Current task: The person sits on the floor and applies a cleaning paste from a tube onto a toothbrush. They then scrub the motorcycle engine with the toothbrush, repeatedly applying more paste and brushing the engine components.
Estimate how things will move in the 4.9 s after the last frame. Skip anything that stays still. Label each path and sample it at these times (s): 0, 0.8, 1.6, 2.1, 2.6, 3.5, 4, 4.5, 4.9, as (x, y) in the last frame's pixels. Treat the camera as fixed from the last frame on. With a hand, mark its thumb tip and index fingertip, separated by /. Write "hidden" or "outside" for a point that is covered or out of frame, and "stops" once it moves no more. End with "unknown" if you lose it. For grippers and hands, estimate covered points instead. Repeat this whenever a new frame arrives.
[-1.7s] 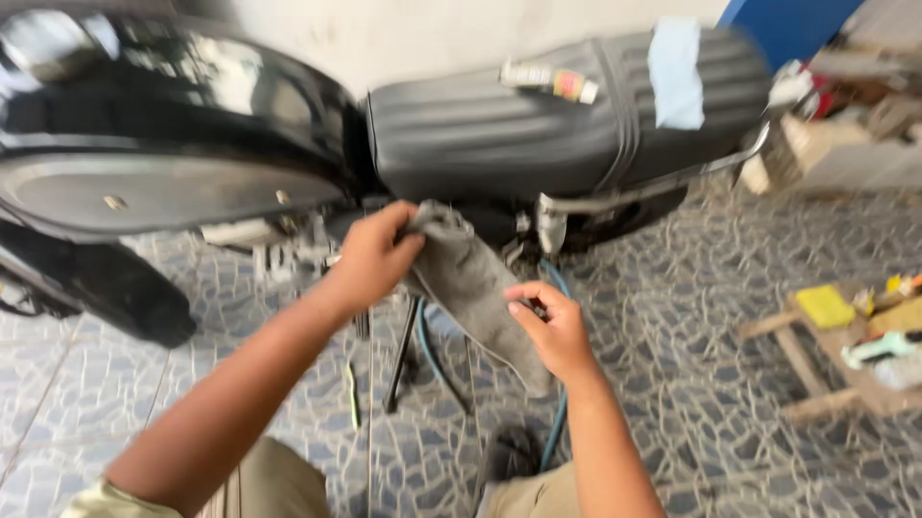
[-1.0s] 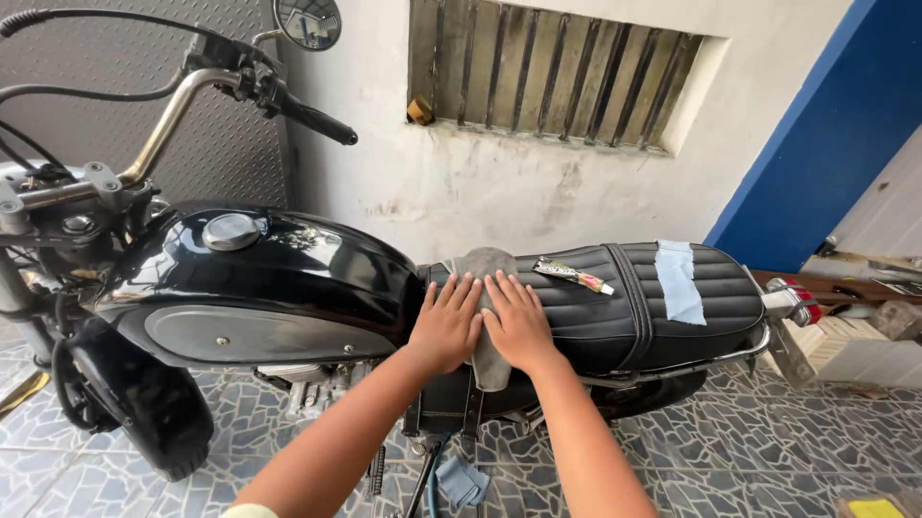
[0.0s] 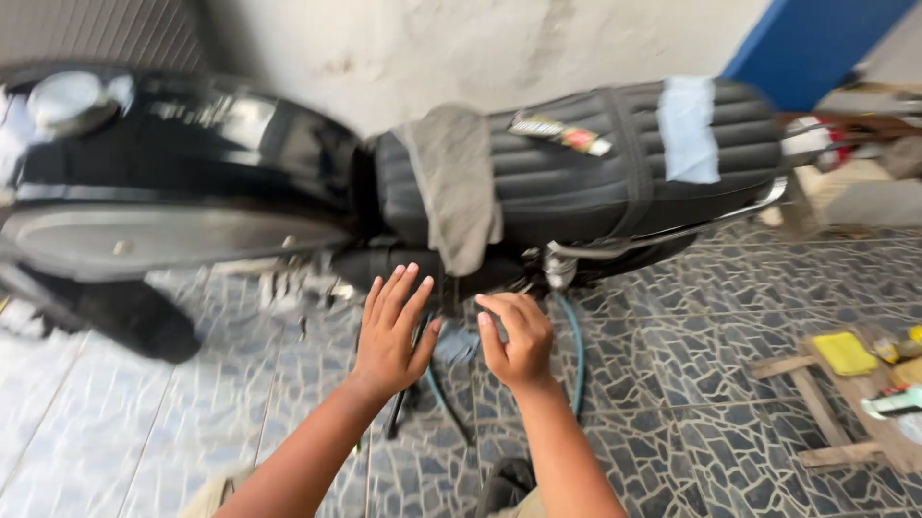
green and white toothbrush: (348, 390) (348, 390) (312, 411) (413, 360) (544, 300) (637, 144) (595, 122) (577, 105) (428, 186)
tube of cleaning paste: (558, 134) (558, 134) (558, 134) (558, 134) (558, 134) (558, 134) (592, 121) (554, 179) (286, 411)
small white tube cap: (601, 147) (601, 147) (601, 147) (601, 147) (601, 147) (601, 147) (613, 134) (528, 216) (314, 423)
left hand: (439, 320)/(432, 277) (277, 438)/(272, 418) (308, 417)/(305, 423) (418, 373)/(414, 370) (502, 343)/(503, 325) (547, 155)/(565, 116) (549, 136)/(557, 121) (504, 159)/(518, 141) (370, 290)/(371, 251)
right hand: (481, 311)/(475, 299) (357, 403)/(353, 401) (320, 443)/(322, 421) (414, 401)/(413, 387) (555, 344)/(551, 335) (623, 164)/(624, 152) (587, 153)/(594, 140) (550, 130)/(552, 173) (393, 236)/(433, 275)

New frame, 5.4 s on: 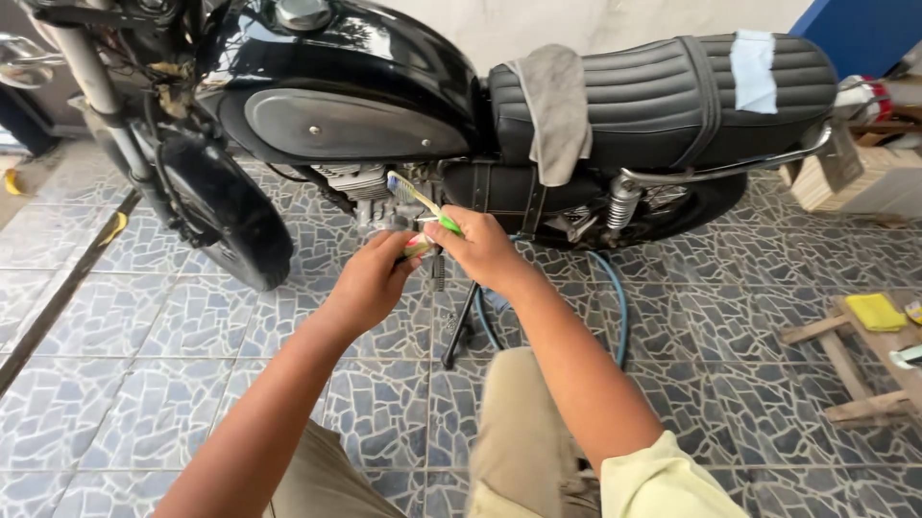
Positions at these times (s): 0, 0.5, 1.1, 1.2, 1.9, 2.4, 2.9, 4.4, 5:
green and white toothbrush: (428, 206) (365, 274) (384, 241) (380, 244) (371, 264) (488, 150) (579, 94) (489, 142) (400, 229)
tube of cleaning paste: (413, 249) (339, 285) (313, 260) (311, 258) (311, 261) (401, 172) (548, 94) (442, 142) (289, 242)
small white tube cap: (429, 239) (358, 273) (359, 241) (356, 248) (350, 270) (467, 154) (584, 108) (602, 109) (602, 109)
left hand: (421, 263)/(421, 236) (359, 311)/(366, 307) (355, 280)/(344, 284) (358, 275)/(344, 279) (360, 277)/(349, 284) (420, 215)/(420, 206) (531, 145)/(527, 125) (419, 171)/(433, 162) (308, 257)/(313, 246)
right hand: (428, 228)/(451, 248) (373, 289)/(379, 281) (378, 264)/(377, 252) (372, 272)/(373, 257) (366, 288)/(365, 276) (468, 174)/(474, 160) (585, 119)/(586, 114) (492, 164)/(492, 150) (406, 243)/(404, 232)

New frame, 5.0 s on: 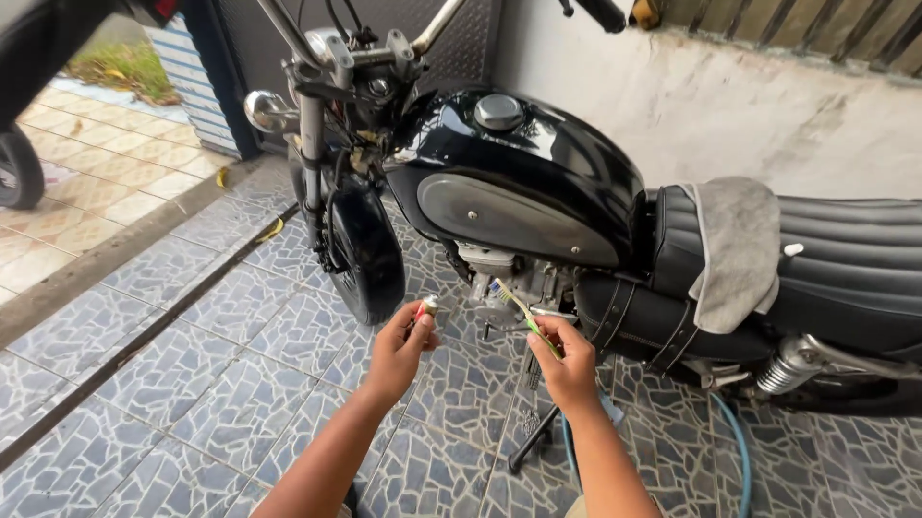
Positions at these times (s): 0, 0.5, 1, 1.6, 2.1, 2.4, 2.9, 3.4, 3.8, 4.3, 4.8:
green and white toothbrush: (527, 318) (510, 325) (503, 330) (502, 332) (498, 335) (498, 335) (496, 336) (513, 354) (541, 324) (550, 329) (548, 317)
tube of cleaning paste: (424, 312) (419, 316) (433, 322) (445, 338) (447, 335) (448, 333) (447, 333) (441, 323) (461, 320) (479, 318) (488, 309)
left hand: (428, 317)/(436, 307) (421, 324)/(426, 313) (434, 321)/(442, 324) (456, 339)/(452, 330) (458, 343)/(452, 330) (459, 344)/(452, 330) (457, 343)/(450, 330) (451, 334)/(441, 320) (473, 332)/(463, 318) (487, 327)/(482, 317) (493, 316)/(490, 308)
right hand: (529, 335)/(530, 322) (524, 345)/(518, 338) (516, 347)/(514, 341) (518, 351)/(515, 343) (512, 354)/(509, 346) (512, 353)/(509, 345) (512, 354)/(507, 347) (528, 357)/(520, 356) (553, 343)/(549, 331) (556, 352)/(557, 338) (552, 342)/(552, 328)

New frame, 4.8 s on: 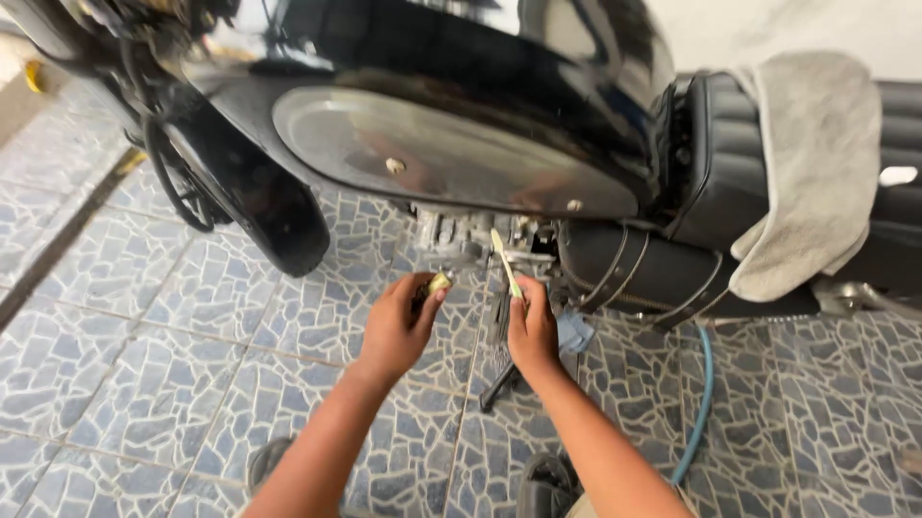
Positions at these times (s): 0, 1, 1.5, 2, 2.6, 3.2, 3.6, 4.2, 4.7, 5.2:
green and white toothbrush: (509, 270) (510, 271) (513, 267) (514, 271) (500, 276) (514, 269) (497, 274) (497, 267) (486, 271) (497, 266)
left hand: (443, 295)/(436, 282) (430, 295)/(424, 264) (431, 302)/(425, 275) (429, 304)/(424, 275) (426, 301)/(419, 274) stops
right hand: (517, 301)/(515, 283) (519, 300)/(517, 285) (519, 298)/(517, 282) (524, 297)/(519, 285) (506, 304)/(505, 292) (519, 298)/(516, 287) (508, 299)/(506, 287) (501, 296)/(498, 286) (492, 302)/(491, 289) (500, 294)/(499, 282)

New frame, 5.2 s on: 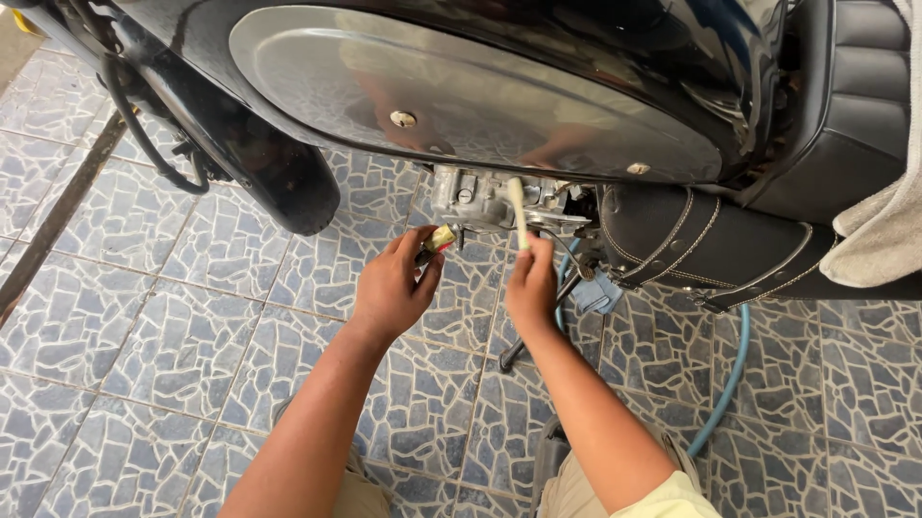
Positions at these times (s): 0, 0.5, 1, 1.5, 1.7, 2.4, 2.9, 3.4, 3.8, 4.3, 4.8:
green and white toothbrush: (520, 217) (496, 221) (522, 241) (520, 253) (517, 249) (532, 232) (558, 224) (547, 219) (541, 217) (545, 216) (515, 219)
tube of cleaning paste: (439, 239) (432, 237) (420, 255) (411, 292) (425, 292) (420, 290) (446, 276) (471, 269) (472, 268) (464, 265) (459, 268)
left hand: (439, 262)/(433, 232) (434, 261)/(428, 229) (424, 276)/(414, 241) (416, 312)/(407, 279) (421, 315)/(418, 278) (421, 315)/(417, 278) (445, 302)/(441, 267) (473, 290)/(467, 260) (471, 290)/(468, 257) (462, 286)/(461, 255) (459, 289)/(457, 258)
right hand: (524, 248)/(522, 235) (508, 257)/(507, 242) (534, 270)/(536, 254) (534, 279)/(533, 264) (530, 277)/(531, 258) (542, 269)/(544, 262) (558, 251)/(547, 259) (541, 250)/(532, 257) (536, 248)/(519, 255) (539, 244)/(524, 253) (519, 249)/(510, 262)

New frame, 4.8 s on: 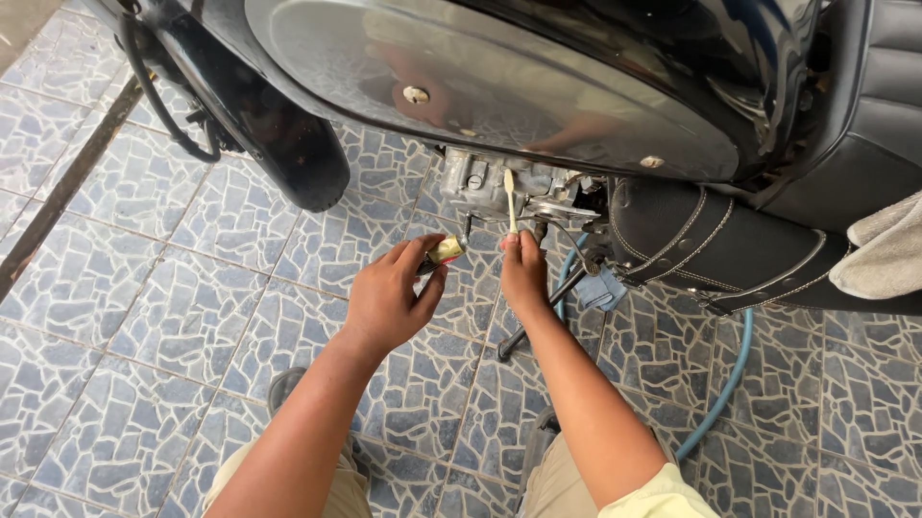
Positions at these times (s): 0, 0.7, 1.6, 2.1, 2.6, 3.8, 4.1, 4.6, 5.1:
green and white toothbrush: (511, 206) (512, 213) (542, 209) (529, 203) (545, 199) (557, 198) (538, 206) (530, 214) (546, 214)
tube of cleaning paste: (444, 250) (438, 246) (436, 246) (434, 245) (432, 243) stops
right hand: (513, 236)/(504, 250) (517, 241)/(505, 252) (543, 235)/(540, 245) (526, 238)/(519, 246) (538, 231)/(524, 238) (545, 229)/(534, 236) (528, 236)/(518, 245) (525, 246)/(519, 253) (535, 243)/(527, 251)

